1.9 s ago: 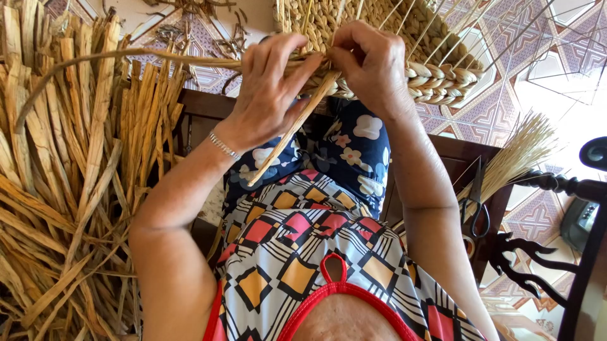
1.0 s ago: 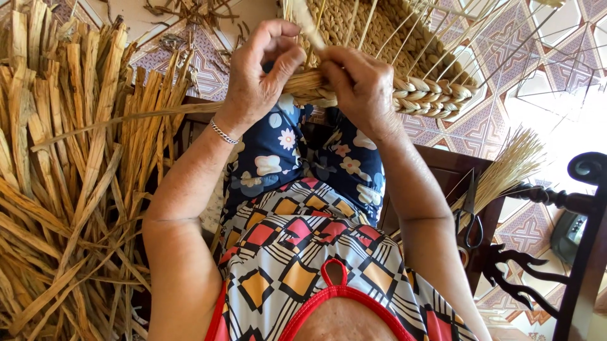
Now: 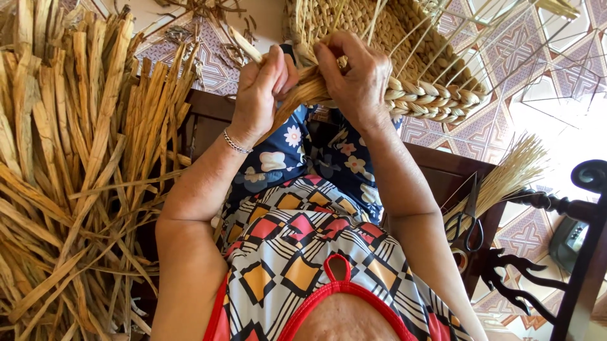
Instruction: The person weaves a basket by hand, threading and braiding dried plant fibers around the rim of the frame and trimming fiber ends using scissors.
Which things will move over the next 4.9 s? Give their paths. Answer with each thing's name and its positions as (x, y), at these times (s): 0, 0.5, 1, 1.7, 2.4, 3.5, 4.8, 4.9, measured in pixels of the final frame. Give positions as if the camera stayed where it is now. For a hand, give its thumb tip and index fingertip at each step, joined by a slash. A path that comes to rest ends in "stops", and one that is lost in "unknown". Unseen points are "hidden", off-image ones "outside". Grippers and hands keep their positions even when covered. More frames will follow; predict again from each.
woven fiber basket: (389, 57) (389, 58) (388, 58) (391, 58) (389, 55) (390, 51) (345, 22) (347, 22)
long dried fiber strand: (275, 121) (259, 137) (169, 39) (270, 100) (289, 33) (302, 24) hidden hidden
short dried fiber strand: (251, 50) (263, 70) (274, 75) (261, 57) (284, 68) (297, 65) hidden hidden
left hand: (271, 52)/(275, 89) (254, 83)/(253, 70) (274, 58)/(264, 44) (290, 110)/(270, 83) (291, 34)/(288, 31) (306, 25)/(296, 19) outside outside
right hand: (323, 42)/(327, 48) (324, 46)/(324, 34) (321, 63)/(319, 48) (320, 58)/(321, 43) (325, 62)/(323, 49) (337, 50)/(337, 51) (465, 79)/(471, 64) (474, 75)/(494, 54)

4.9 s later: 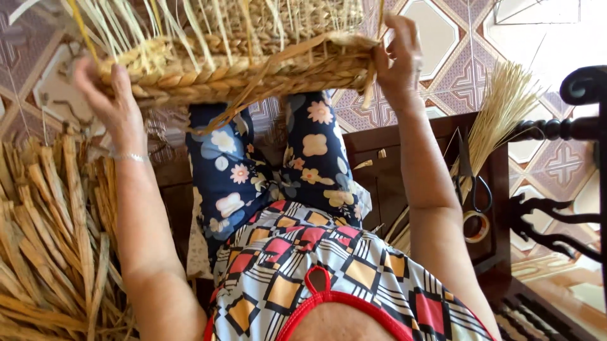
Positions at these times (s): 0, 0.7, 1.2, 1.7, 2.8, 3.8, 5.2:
woven fiber basket: (242, 52) (241, 54) (239, 53) (235, 52) (236, 51) (231, 47) (282, 35)
tapered dried fiber strand: (266, 68) (273, 48) (248, 69) (304, 70) (296, 67) (237, 136) (282, 113)
left hand: (123, 65)/(94, 54) (341, 52)/(337, 46) (329, 72)/(346, 70) (294, 70)/(284, 73) (318, 21)/(322, 26) (330, 95)/(336, 69) (219, 70)/(211, 77)
right hand: (382, 38)/(388, 13) (370, 47)/(369, 47) (349, 45)/(352, 44) (359, 37)/(363, 44) (350, 69)/(344, 53) (341, 41)/(343, 48) (368, 48)/(368, 41)

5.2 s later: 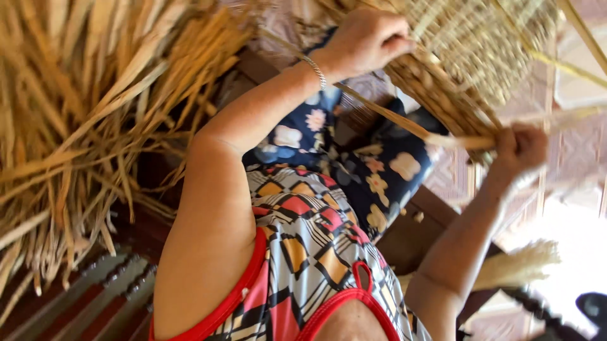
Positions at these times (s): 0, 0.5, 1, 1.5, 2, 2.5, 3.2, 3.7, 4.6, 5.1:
woven fiber basket: (455, 57) (434, 50) (441, 67) (443, 51) (437, 50) (444, 48) (442, 48) (440, 50) (435, 52) (440, 49)
tapered dried fiber strand: (384, 112) (368, 107) (391, 126) (353, 95) (353, 101) hidden hidden hidden hidden hidden
flat dried fiber strand: hidden hidden (182, 88) (474, 141) (438, 81) (448, 104) (447, 59) (488, 85) (396, 50) (427, 42)
right hand: (508, 130)/(517, 125) (505, 131)/(514, 129) (516, 144)/(525, 144) (507, 138)/(511, 142) (521, 130)/(519, 132) (510, 118)/(510, 114) (513, 126)/(509, 122) (500, 119)/(497, 121) (496, 108)/(500, 103) (495, 114)/(493, 115)

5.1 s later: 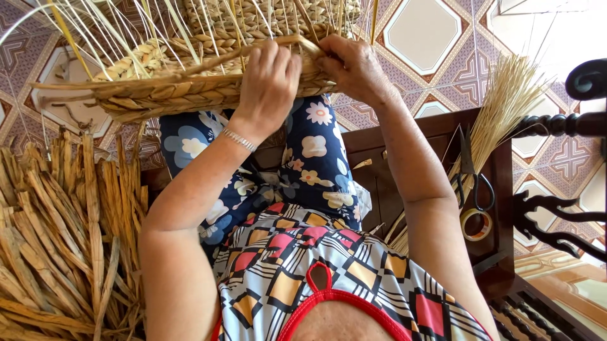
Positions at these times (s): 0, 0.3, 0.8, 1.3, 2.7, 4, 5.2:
flat dried fiber strand: (218, 62) (190, 46) (253, 62) (203, 105) (284, 34) (196, 78) (188, 34)
left hand: (293, 63)/(292, 56) (296, 46)/(294, 42) (281, 75)/(297, 82) (268, 74)/(265, 72) (288, 40)/(287, 42) (301, 114)/(277, 85) (255, 53)/(266, 58)
right hand: (321, 56)/(323, 57) (329, 53)/(327, 56) (310, 50)/(308, 49) (307, 52)/(311, 58) (309, 52)/(308, 55) (293, 43)/(287, 43) (292, 57)/(290, 56)

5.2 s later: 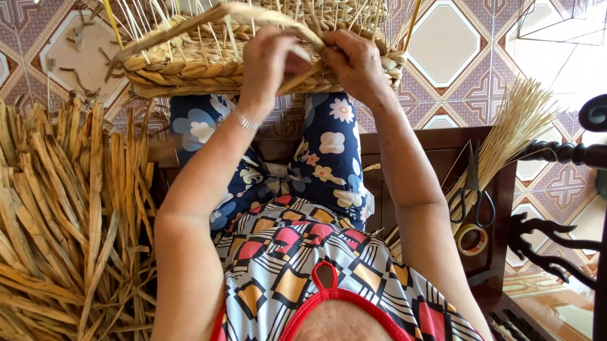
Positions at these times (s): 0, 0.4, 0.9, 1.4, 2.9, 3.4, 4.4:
woven fiber basket: (264, 47) (265, 51) (266, 51) (270, 50) (277, 49) stops
flat dried fiber strand: (223, 11) (190, 71) (271, 73) (273, 59) (270, 61) (193, 57) hidden
left hand: (289, 40)/(298, 46) (284, 72)/(283, 36) (284, 101)/(272, 69) (258, 46)/(257, 43) (262, 68)/(253, 58) (265, 71)/(266, 61) (284, 31)/(283, 30)
right hand: (324, 49)/(322, 48) (316, 57)/(316, 57) (311, 37)/(318, 31) (303, 59)/(301, 51) (309, 36)/(315, 33) (295, 54)/(291, 44) (293, 48)/(295, 47)

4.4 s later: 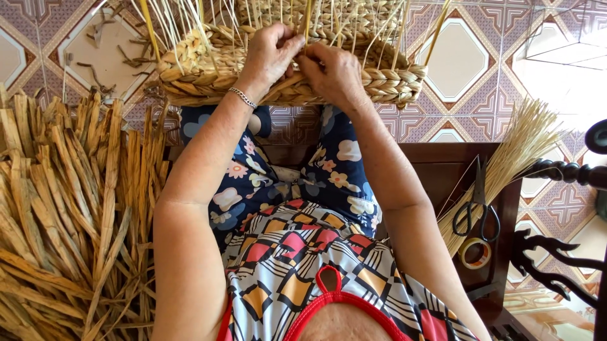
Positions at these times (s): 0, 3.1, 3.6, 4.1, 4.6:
long golden fiber strand: hidden hidden (169, 108) (164, 90) (154, 97)
right hand: (306, 55)/(308, 54) (327, 38)/(322, 27) (316, 50)/(313, 47) (309, 49)/(302, 49) (309, 59)/(302, 60)

